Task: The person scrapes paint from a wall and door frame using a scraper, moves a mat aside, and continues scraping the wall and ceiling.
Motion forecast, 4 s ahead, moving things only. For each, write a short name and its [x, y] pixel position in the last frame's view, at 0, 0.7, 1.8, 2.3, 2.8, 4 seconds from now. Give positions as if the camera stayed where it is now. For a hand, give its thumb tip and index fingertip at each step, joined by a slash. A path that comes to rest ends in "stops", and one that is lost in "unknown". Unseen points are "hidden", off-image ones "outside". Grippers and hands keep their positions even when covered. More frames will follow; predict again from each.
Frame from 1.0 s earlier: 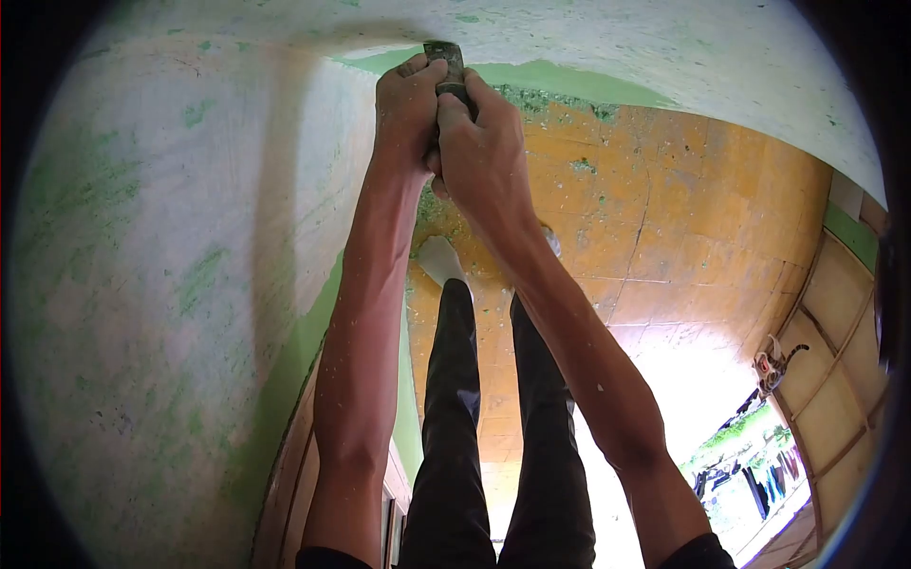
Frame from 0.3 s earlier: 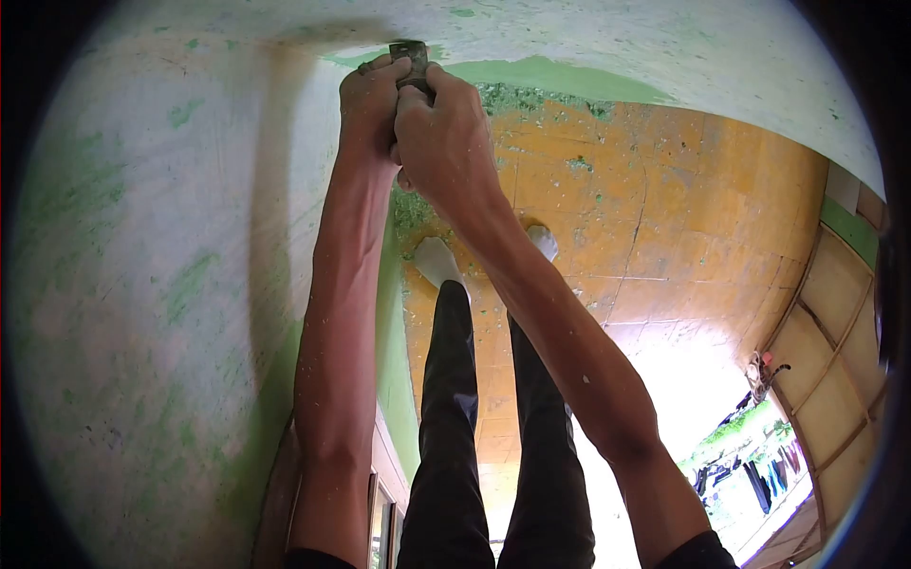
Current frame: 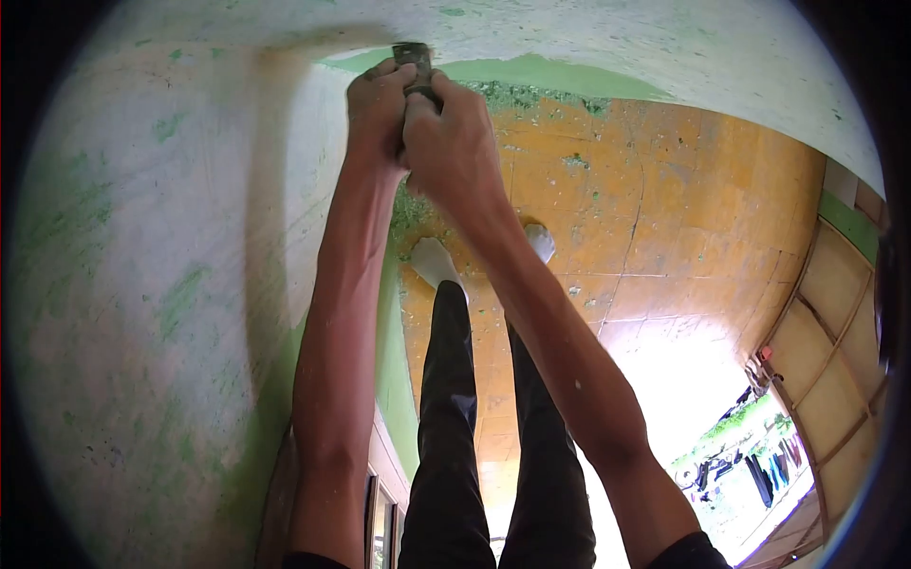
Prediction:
metal paint scraper: [417, 81] [433, 89] [550, 104] [535, 101] [547, 104] [566, 106]
left hand: [406, 65]/[419, 64] [424, 70]/[430, 79] [541, 79]/[554, 79] [525, 81]/[540, 75] [537, 84]/[553, 77] [561, 92]/[572, 91]
right hand: [422, 91]/[415, 99] [438, 102]/[427, 113] [561, 118]/[542, 117] [545, 124]/[531, 118] [554, 130]/[540, 104] [571, 124]/[562, 99]

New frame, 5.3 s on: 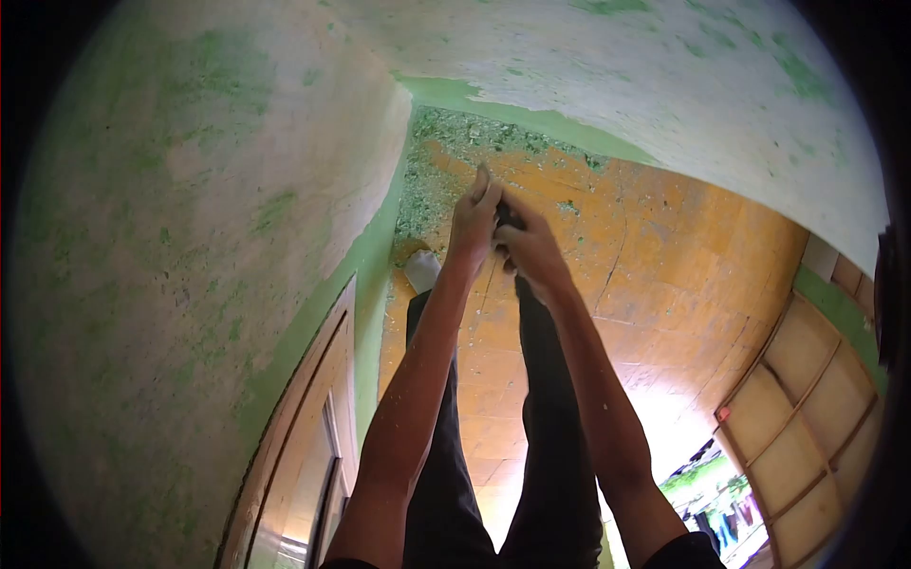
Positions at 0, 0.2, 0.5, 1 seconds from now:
metal paint scraper: [503, 213] [507, 137] [524, 134] [510, 128]
left hand: [496, 182]/[504, 181] [503, 112]/[513, 110] [518, 114]/[527, 116] [501, 110]/[512, 123]
right hand: [495, 233]/[486, 198] [508, 150]/[496, 124] [527, 141]/[508, 134] [504, 139]/[485, 128]

